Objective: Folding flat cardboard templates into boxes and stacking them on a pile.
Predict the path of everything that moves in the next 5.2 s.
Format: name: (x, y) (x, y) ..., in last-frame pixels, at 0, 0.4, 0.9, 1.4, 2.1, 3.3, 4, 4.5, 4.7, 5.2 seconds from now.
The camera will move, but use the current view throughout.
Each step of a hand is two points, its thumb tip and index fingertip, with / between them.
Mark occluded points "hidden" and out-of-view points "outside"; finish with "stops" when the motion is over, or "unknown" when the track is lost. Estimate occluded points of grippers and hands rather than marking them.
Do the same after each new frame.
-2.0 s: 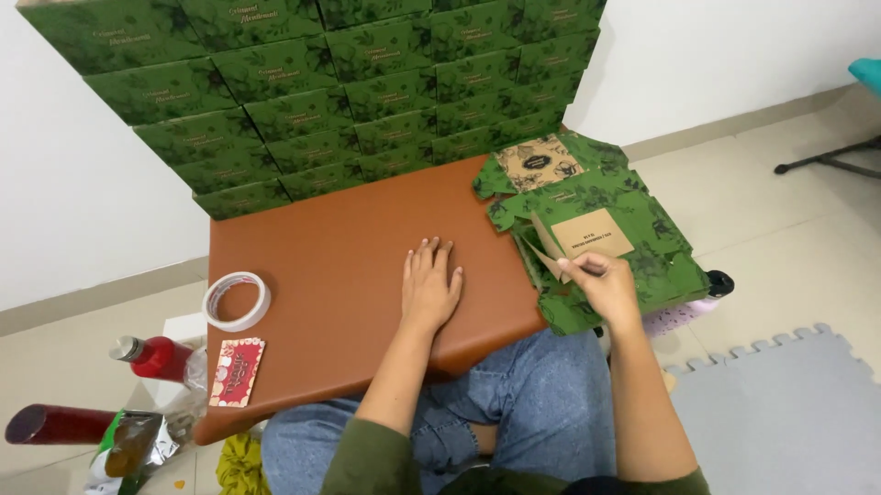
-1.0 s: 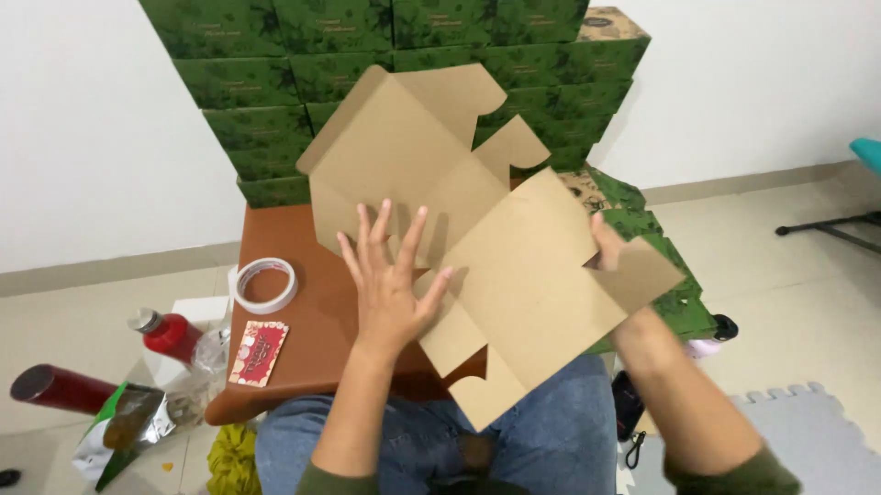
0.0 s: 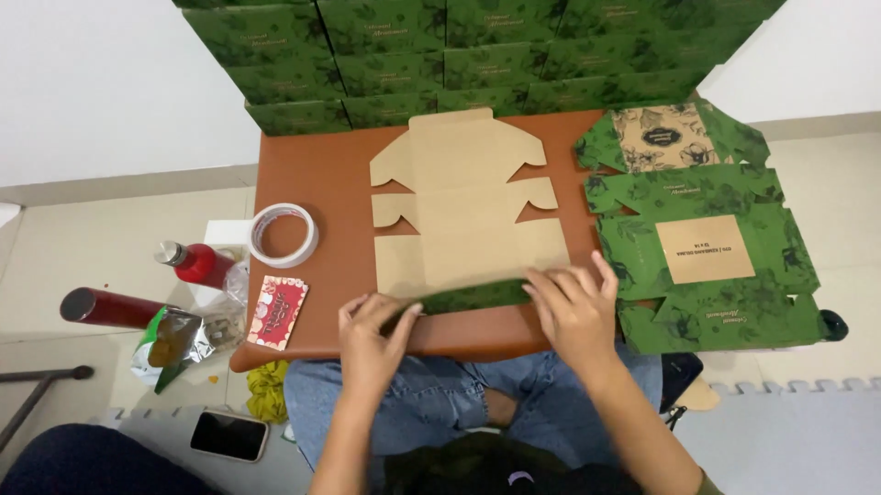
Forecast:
green and brown cardboard box template: (464, 230) (467, 229) (464, 230) (463, 228) (462, 251) (472, 256) (470, 255) (473, 252) (468, 254) (469, 273)
left hand: (420, 310)/(416, 307) (416, 296)/(394, 270) (405, 292)/(393, 273) (397, 293)/(386, 267) (397, 315)/(392, 295) (395, 281)/(379, 278) (397, 280)/(378, 276) (398, 283)/(379, 284) (395, 283)/(376, 287) (416, 199)/(410, 186)
right hand: (526, 284)/(526, 273) (509, 308)/(518, 270) (433, 332)/(445, 281) (436, 335)/(448, 286) (495, 350)/(517, 278) (443, 322)/(454, 279) (530, 311)/(551, 268) (421, 283)/(423, 245) (497, 258)/(504, 224) (484, 339)/(485, 326)

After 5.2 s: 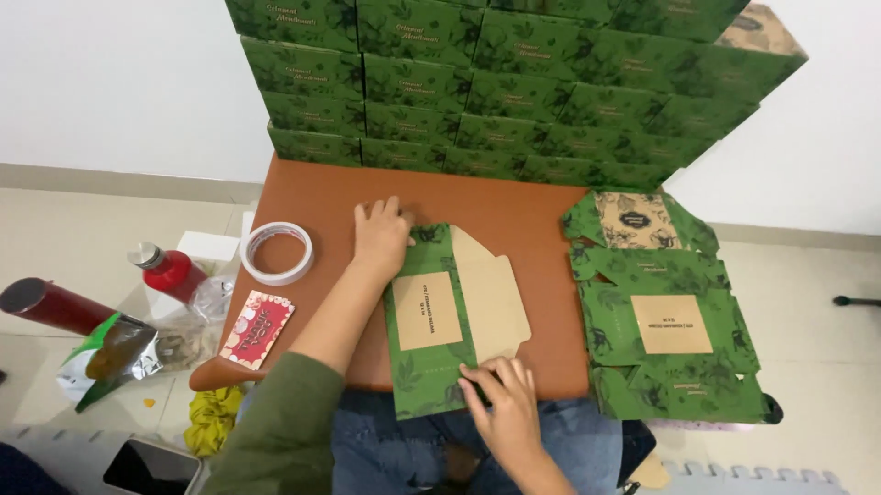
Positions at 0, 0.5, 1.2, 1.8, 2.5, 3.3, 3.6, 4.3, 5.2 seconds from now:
green and brown cardboard box template: (452, 316) (443, 312) (439, 313) (445, 313) (479, 324) (424, 324) stops
left hand: (406, 238)/(402, 225) (454, 316)/(425, 272) (453, 315)/(435, 276) (455, 315)/(438, 277) (453, 341)/(438, 327) (388, 354)/(398, 297) (389, 355)/(418, 325) stops
right hand: (463, 384)/(464, 371) (464, 378)/(500, 323) (476, 357)/(496, 319) (479, 292)/(485, 259) (558, 326)/(576, 302) (404, 370)/(409, 337) (428, 342)/(438, 298) (439, 375)/(450, 324) (431, 288)/(444, 248)

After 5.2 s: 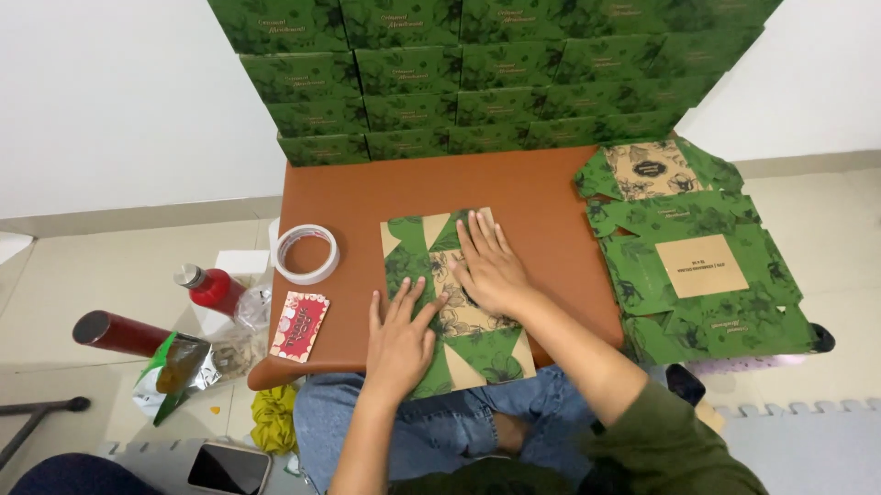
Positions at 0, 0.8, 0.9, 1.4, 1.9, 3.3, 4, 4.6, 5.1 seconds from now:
green and brown cardboard box template: (452, 300) (458, 299) (458, 301) (457, 297) (482, 212) (481, 222) (487, 222) (480, 223) (476, 236)
left hand: (424, 329)/(448, 298) (432, 327)/(445, 291) (432, 327)/(445, 290) (422, 311)/(386, 278) (523, 349)/(499, 304) (493, 339)/(476, 321) (518, 316)/(500, 283) (514, 313)/(495, 274) (514, 323)/(506, 271)
right hand: (453, 264)/(460, 224) (453, 218)/(464, 188) (448, 222)/(461, 187) (508, 367)/(506, 315) (545, 174)/(556, 162) (539, 356)/(531, 320) (544, 337)/(529, 311) (531, 310)/(550, 275) (538, 296)/(523, 261)

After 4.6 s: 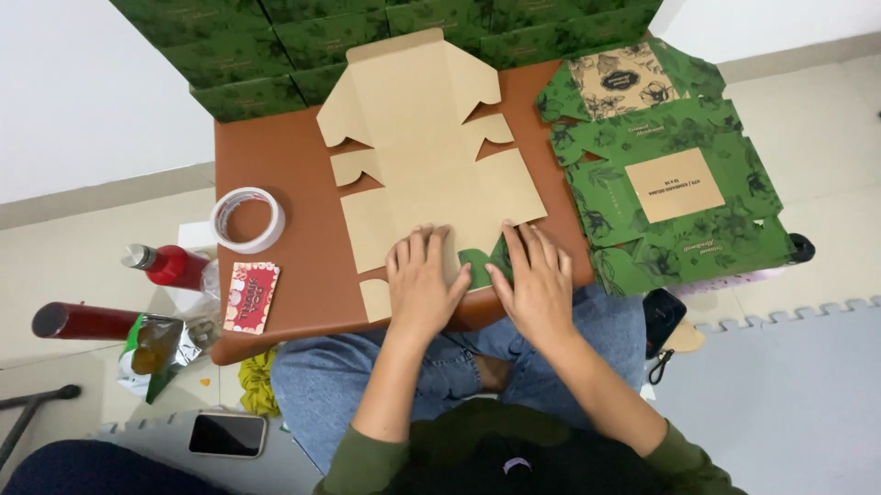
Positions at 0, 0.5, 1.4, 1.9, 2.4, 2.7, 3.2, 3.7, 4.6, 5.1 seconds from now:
green and brown cardboard box template: (424, 176) (421, 191) (419, 196) (425, 192) (421, 189) (421, 185) (417, 181) (429, 183) stops
left hand: (470, 269)/(447, 230) (469, 281)/(457, 226) (469, 288)/(452, 236) (478, 280)/(463, 231) (473, 281)/(465, 233) (474, 280)/(472, 248) (426, 343)/(377, 315) (494, 332)/(458, 282) (437, 294)/(402, 261) (425, 251)/(414, 209)
right hand: (487, 265)/(504, 226) (495, 248)/(475, 213) (474, 186)/(469, 174) (478, 183)/(471, 165) (455, 161)/(449, 142) stops

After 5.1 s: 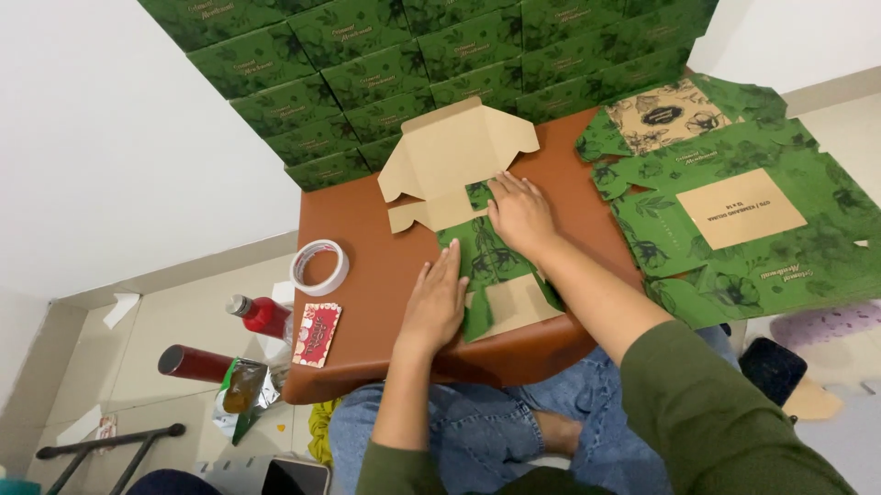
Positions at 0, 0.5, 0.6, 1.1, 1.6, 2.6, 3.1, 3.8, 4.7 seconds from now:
green and brown cardboard box template: (468, 223) (471, 225) (472, 225) (477, 223) (480, 238) (479, 258) (484, 258) (484, 262) (488, 268)
left hand: (463, 278)/(453, 242) (463, 248)/(417, 224) (463, 247)/(420, 222) (464, 238)/(441, 198) (453, 229)/(455, 211) (452, 241)/(433, 204) (451, 225)/(439, 200) (437, 192)/(439, 179) (439, 190)/(429, 178)
right hand: (490, 203)/(490, 182) (489, 205)/(489, 184) (488, 206)/(488, 185) (489, 206)/(489, 185) (495, 220)/(493, 200) (492, 191)/(489, 186) (493, 180)/(485, 169) (490, 182)/(480, 179) (479, 185)/(465, 160)

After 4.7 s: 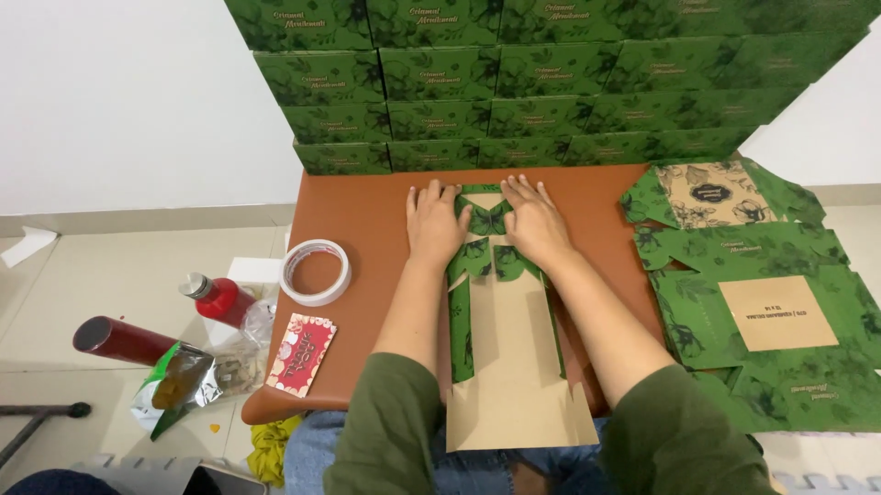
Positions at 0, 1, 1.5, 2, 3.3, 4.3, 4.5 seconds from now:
green and brown cardboard box template: (504, 305) (497, 305) (501, 303) (534, 283) (516, 320) (538, 325) (541, 311)
left hand: (468, 210)/(458, 193) (464, 208)/(460, 187) (463, 205)/(462, 186) (419, 239)/(407, 215) (518, 385)/(524, 371) (529, 447)/(522, 441) (451, 399)/(464, 364)
right hand: (515, 216)/(503, 184) (500, 221)/(474, 189) (565, 215)/(543, 196) (711, 361)/(697, 325) (593, 418)/(596, 412) (685, 408)/(674, 396) (628, 457)/(618, 437)

